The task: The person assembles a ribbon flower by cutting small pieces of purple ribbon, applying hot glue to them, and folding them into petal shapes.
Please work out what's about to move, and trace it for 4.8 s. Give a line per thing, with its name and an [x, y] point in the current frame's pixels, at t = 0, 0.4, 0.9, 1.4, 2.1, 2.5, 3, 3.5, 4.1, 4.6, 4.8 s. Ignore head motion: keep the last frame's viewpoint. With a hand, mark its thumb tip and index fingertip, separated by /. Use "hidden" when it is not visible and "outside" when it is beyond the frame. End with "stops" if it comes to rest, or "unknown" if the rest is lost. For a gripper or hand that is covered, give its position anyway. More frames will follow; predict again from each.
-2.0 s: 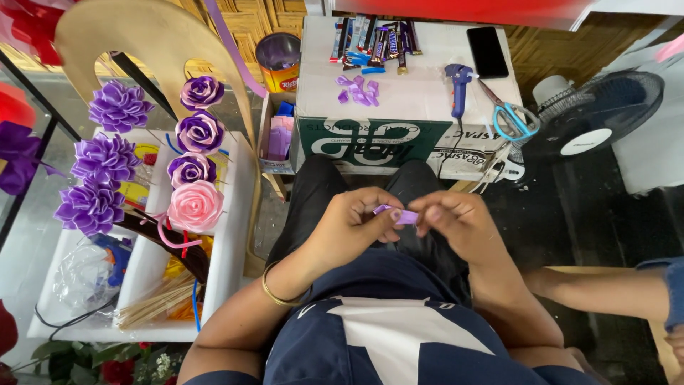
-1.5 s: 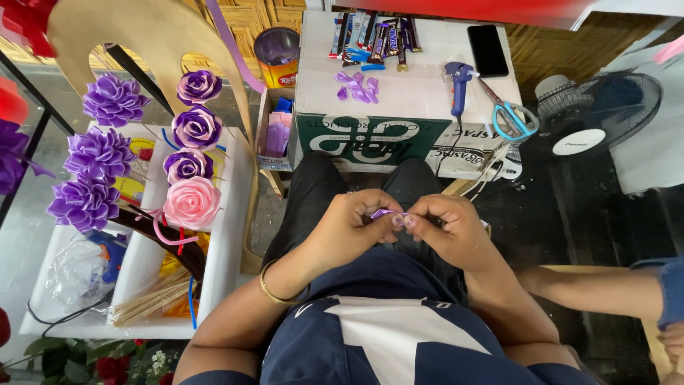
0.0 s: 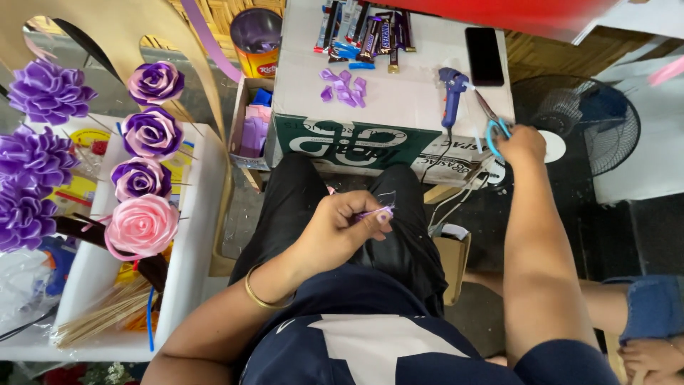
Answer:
folded purple ribbon petal: [378, 214] [389, 221] [393, 249] [391, 250] [401, 217] [401, 211] [444, 213] [431, 218] [392, 214] [373, 85] [380, 75]
blue-handled scissors: [493, 125] [503, 226] [438, 277] [434, 277] [527, 185] [505, 127] [522, 125] stops
left hand: [385, 214]/[388, 223] [399, 218]/[397, 233] [410, 234]/[404, 252] [408, 238]/[398, 256] [393, 224]/[397, 222] [374, 226]/[377, 209] [407, 236]/[416, 210] [392, 228]/[399, 199] [365, 223]/[369, 203] [289, 216]/[291, 227] [285, 213]/[283, 202]
right hand: [495, 139]/[508, 138] [514, 247]/[479, 227] [447, 314]/[419, 273] [447, 317]/[420, 271] [521, 187]/[529, 185] [504, 139]/[516, 127] [504, 181]/[461, 204] [434, 217]/[435, 225] [386, 221]/[388, 216] [373, 99]/[373, 94] [373, 104]/[373, 103]

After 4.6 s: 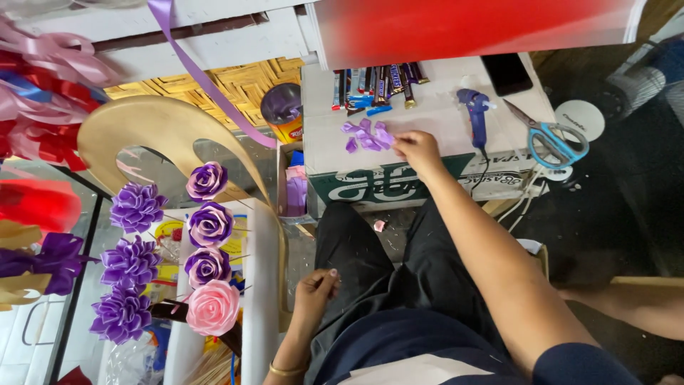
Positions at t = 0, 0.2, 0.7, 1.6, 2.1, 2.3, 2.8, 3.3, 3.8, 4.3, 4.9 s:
purple ribbon piece: hidden hidden hidden hidden [301, 189] [324, 193] [418, 248] [425, 277] [431, 268] stops
left hand: [335, 272]/[338, 282] [332, 268]/[328, 257] [306, 197]/[306, 201] [298, 210]/[300, 211] [299, 193]/[301, 191] [321, 196]/[326, 197] [414, 260]/[411, 237] [415, 259]/[416, 266] [418, 259]/[421, 258] [423, 263]/[425, 263] [421, 267]/[423, 264]
right hand: [392, 142]/[391, 137] [393, 147]/[394, 145] [430, 229]/[442, 208] [430, 229]/[446, 206] [430, 233]/[447, 208] [430, 227]/[441, 217] [419, 251]/[428, 244] [442, 263]/[426, 267] [439, 284]/[427, 254] [433, 257]/[432, 261] [431, 252]/[436, 249]

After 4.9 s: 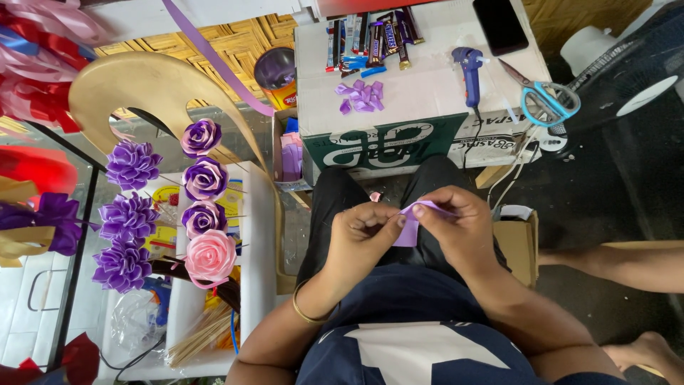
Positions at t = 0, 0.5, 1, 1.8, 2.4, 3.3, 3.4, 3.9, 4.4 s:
purple ribbon piece: [411, 220] [403, 225] [403, 220] [411, 237] [407, 206] [392, 217] [393, 217] [378, 215] [384, 204]
blue hot glue gun: [469, 70] [469, 70] [469, 70] [469, 70] [469, 70] [469, 70] [469, 70] [486, 54] [463, 216]
left hand: [404, 219]/[405, 216] [386, 206]/[398, 214] [399, 207]/[404, 205] [394, 224]/[397, 220] [394, 218]/[392, 230] [380, 220]/[389, 216] [379, 222]/[388, 218] [365, 219]/[371, 214] [373, 210]/[379, 206]
right hand: [415, 207]/[420, 204] [411, 213]/[397, 202] [407, 211]/[405, 207] [407, 228]/[411, 230] [400, 233]/[401, 222] [461, 107]/[475, 110] [470, 89]/[497, 83] [484, 73]/[490, 77] [460, 229]/[469, 204]

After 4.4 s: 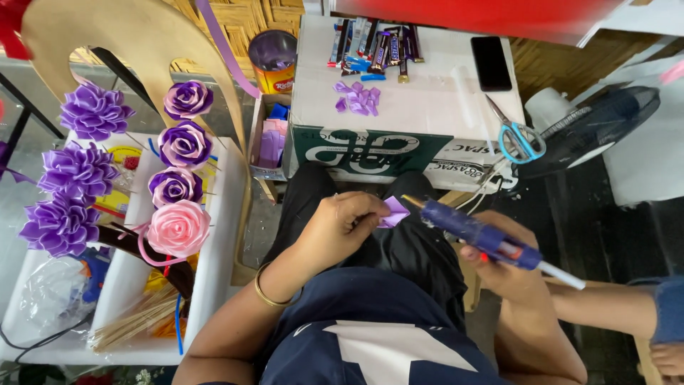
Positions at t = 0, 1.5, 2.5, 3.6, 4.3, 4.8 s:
purple ribbon piece: [392, 212] [385, 208] [383, 211] [395, 220] [394, 238] [383, 217]
blue hot glue gun: [479, 235] [464, 239] [503, 133] [451, 103] stops
left hand: [380, 215]/[388, 213] [375, 210]/[379, 216] [373, 215]/[368, 206] [397, 226]/[391, 202] [396, 224]/[398, 222] [380, 212]/[380, 209]
right hand: [455, 247]/[464, 225] [446, 243]/[459, 242] [495, 138]/[490, 140] [405, 216]/[404, 216] [402, 227]/[406, 239] [427, 238]/[418, 185]

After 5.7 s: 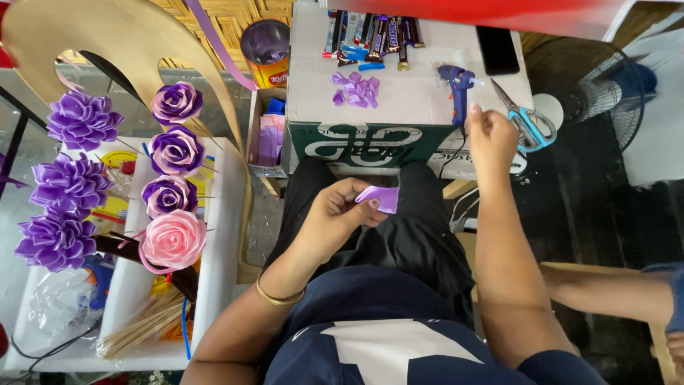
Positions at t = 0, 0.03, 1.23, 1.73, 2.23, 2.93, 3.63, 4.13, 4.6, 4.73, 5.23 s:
purple ribbon piece: [381, 199] [380, 199] [371, 193] [368, 189] [357, 187] [365, 200] [379, 221] [380, 223] [382, 222] [383, 222] [376, 215]
blue hot glue gun: [458, 88] [458, 88] [460, 222] [455, 223] [483, 109] [454, 93] stops
left hand: [378, 203]/[381, 198] [377, 202]/[380, 196] [367, 189]/[375, 190] [366, 188]/[374, 189] [351, 187]/[358, 185] [359, 197]/[365, 200] [378, 221]/[384, 221] [384, 230]/[384, 218] [387, 227]/[388, 219] [388, 225]/[389, 219] [373, 217]/[372, 213]
right hand: [464, 113]/[469, 128] [466, 104]/[474, 120] [454, 233]/[461, 225] [449, 237]/[461, 224] [476, 128]/[481, 118] [485, 114]/[488, 113] [392, 224]/[397, 223] [395, 225]/[410, 207] [391, 225]/[394, 223] [393, 223]/[396, 228] [465, 114]/[484, 109]

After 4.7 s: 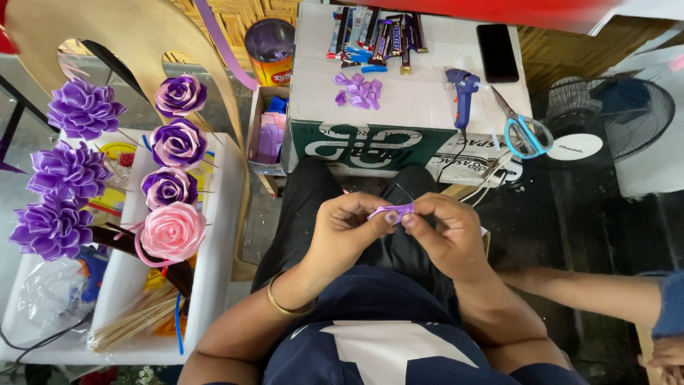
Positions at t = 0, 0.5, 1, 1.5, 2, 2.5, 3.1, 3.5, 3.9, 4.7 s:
purple ribbon piece: [392, 213] [384, 207] [376, 205] [382, 207] [383, 208] [383, 210] [377, 216] [377, 220] [391, 234] [389, 231]
blue hot glue gun: [463, 91] [463, 91] [494, 90] [486, 241] [485, 243] [484, 240] [474, 98] stops
left hand: [398, 216]/[398, 211] [381, 209]/[381, 205] [373, 207]/[373, 204] [381, 210]/[380, 208] [382, 212]/[383, 209] [382, 215]/[384, 211] [376, 218]/[377, 212] [376, 221]/[376, 213] [389, 232]/[392, 227] [391, 232]/[391, 221]
right hand: [402, 215]/[405, 220] [472, 113]/[490, 109] [473, 107]/[479, 108] [459, 253]/[471, 228] [461, 252]/[470, 241] [459, 247]/[469, 237] [463, 104]/[465, 116] [456, 125]/[465, 131] [404, 242]/[402, 226] [420, 233]/[414, 218]

